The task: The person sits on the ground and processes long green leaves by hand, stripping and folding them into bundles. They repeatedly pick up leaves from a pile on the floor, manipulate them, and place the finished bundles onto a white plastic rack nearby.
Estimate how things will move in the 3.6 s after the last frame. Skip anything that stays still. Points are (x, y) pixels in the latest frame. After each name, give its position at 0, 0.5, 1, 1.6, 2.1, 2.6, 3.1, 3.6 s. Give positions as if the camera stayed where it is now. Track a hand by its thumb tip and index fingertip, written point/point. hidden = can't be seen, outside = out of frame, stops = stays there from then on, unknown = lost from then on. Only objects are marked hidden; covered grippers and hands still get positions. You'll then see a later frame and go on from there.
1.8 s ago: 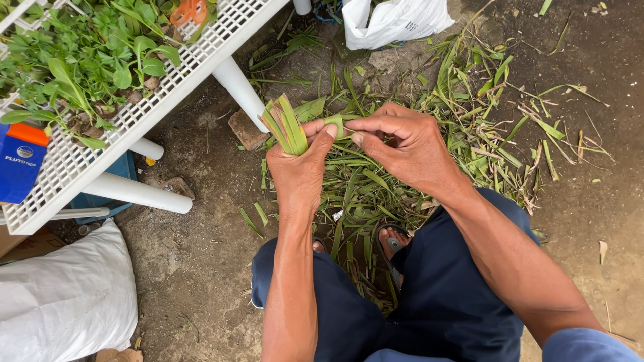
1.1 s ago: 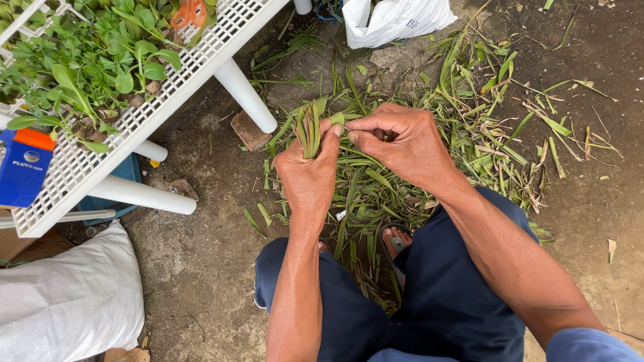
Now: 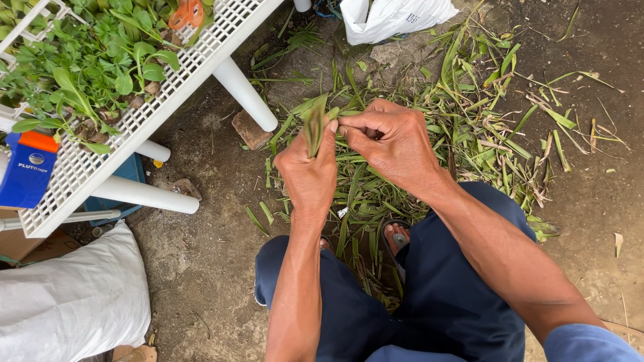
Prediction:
bundle of cut green leaf strips: (315, 129) (330, 135) (289, 129) (345, 139) (293, 125) (299, 126) (304, 127) (311, 126)
rolled green leaf strip: (333, 116) (340, 117) (328, 118) (351, 114) (338, 124) (343, 131) (345, 134) (345, 123)
left hand: (329, 125)/(331, 114) (326, 133)/(334, 114) (323, 126)/(321, 115) (339, 133)/(345, 119) (331, 133)/(331, 122) (337, 141)/(338, 130) (339, 143)/(340, 134) (338, 137)/(341, 125)
right hand: (349, 129)/(340, 118) (348, 131)/(337, 122) (351, 130)/(342, 117) (361, 130)/(352, 121) (356, 125)/(346, 121) (359, 132)/(349, 129) stops

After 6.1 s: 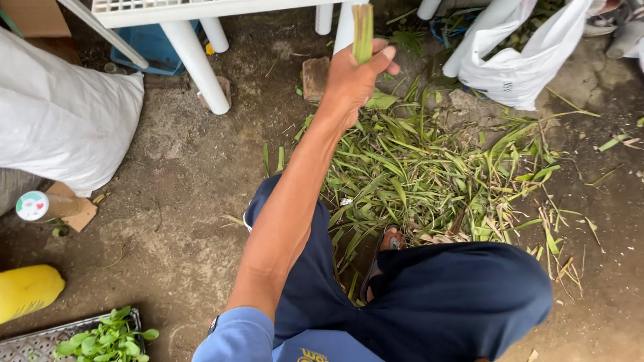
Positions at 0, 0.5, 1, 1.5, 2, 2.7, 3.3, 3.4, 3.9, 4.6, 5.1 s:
bundle of cut green leaf strips: (362, 36) (355, 37) (366, 62) (396, 139) (412, 134) (411, 136) (402, 139) (397, 139) (399, 132) (407, 129) (407, 132)
narrow yellow-edged green leaf strip: hidden hidden hidden hidden (449, 144) (440, 143) (447, 156) (443, 156) (428, 159) (434, 158) (436, 165)
left hand: (391, 55)/(387, 45) (384, 56)/(381, 45) (392, 68)/(398, 55) (413, 160)/(426, 141) (435, 144)/(442, 146) (438, 157)/(440, 155) (419, 150)/(422, 143) (413, 155)/(418, 147) (427, 156)/(421, 156) (436, 149)/(431, 152) (437, 158)/(430, 160)

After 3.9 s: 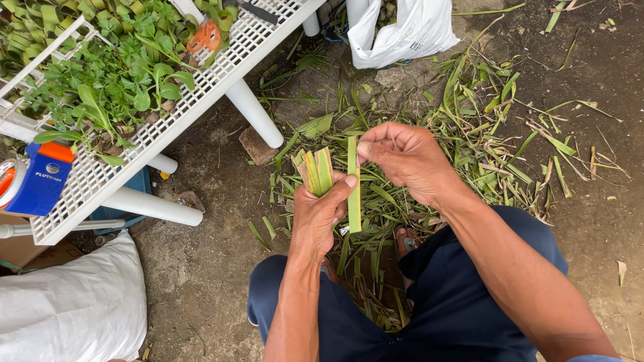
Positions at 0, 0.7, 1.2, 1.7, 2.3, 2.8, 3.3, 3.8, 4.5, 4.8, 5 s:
narrow yellow-edged green leaf strip: (354, 184) (351, 188) (358, 192) (362, 165) (352, 170) (352, 170) (361, 172) (358, 170) (366, 187) (361, 182) (359, 178)
left hand: (355, 180)/(350, 182) (350, 176)/(349, 180) (358, 182)/(355, 186) (358, 184)/(359, 179) (339, 175)/(327, 153) (342, 175)/(337, 157) (351, 177)/(351, 167) (361, 182)/(359, 173) (366, 194)/(362, 184) (362, 190)/(359, 180) (361, 187)/(357, 176)
right hand: (361, 151)/(360, 146) (360, 163)/(350, 159) (364, 152)/(353, 153) (367, 148)/(364, 141) (354, 171)/(352, 162) (358, 169)/(351, 157) (364, 166)/(356, 159) (365, 171)/(363, 165) (371, 183)/(372, 184) (366, 177)/(369, 182) (364, 177)/(365, 182)

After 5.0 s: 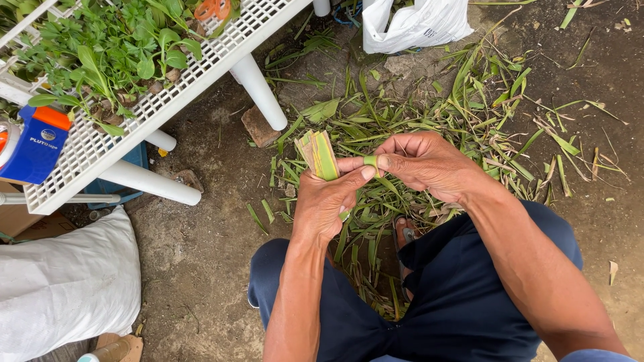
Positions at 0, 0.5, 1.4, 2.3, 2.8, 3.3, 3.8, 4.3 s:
bundle of cut green leaf strips: (320, 157) (309, 155) (338, 162) (318, 153) (321, 155) (333, 152) (443, 143) (147, 27)
narrow yellow-edged green leaf strip: (371, 163) (356, 153) (365, 148) (366, 155) (364, 156) (369, 144) (447, 111) hidden
left hand: (373, 172)/(368, 161) (360, 158)/(350, 149) (360, 158)/(361, 146) (364, 164)/(357, 153) (361, 165)/(358, 154) (364, 155)/(365, 143) (430, 129)/(444, 122) (226, 15)/outside
right hand: (377, 161)/(377, 167) (389, 158)/(368, 141) (374, 161)/(369, 153) (381, 157)/(370, 150) (377, 157)/(364, 153) (382, 153)/(373, 145) (460, 136)/(446, 115) (521, 102)/(525, 92)

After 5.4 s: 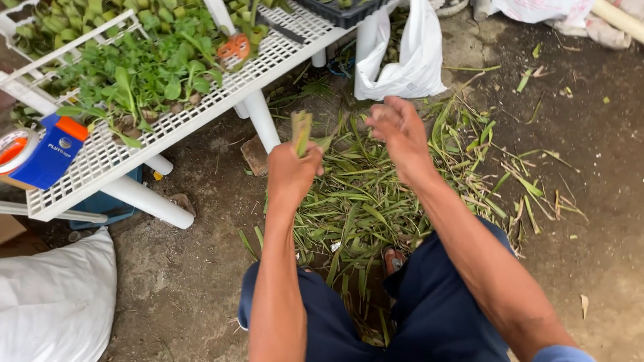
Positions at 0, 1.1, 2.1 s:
bundle of cut green leaf strips: (301, 135) (259, 141) (289, 144)
left hand: (321, 153)/(325, 158) (291, 141)/(295, 138) (321, 147)/(327, 144)
right hand: (374, 117)/(381, 102) (316, 126)/(314, 123) (339, 149)/(325, 140)

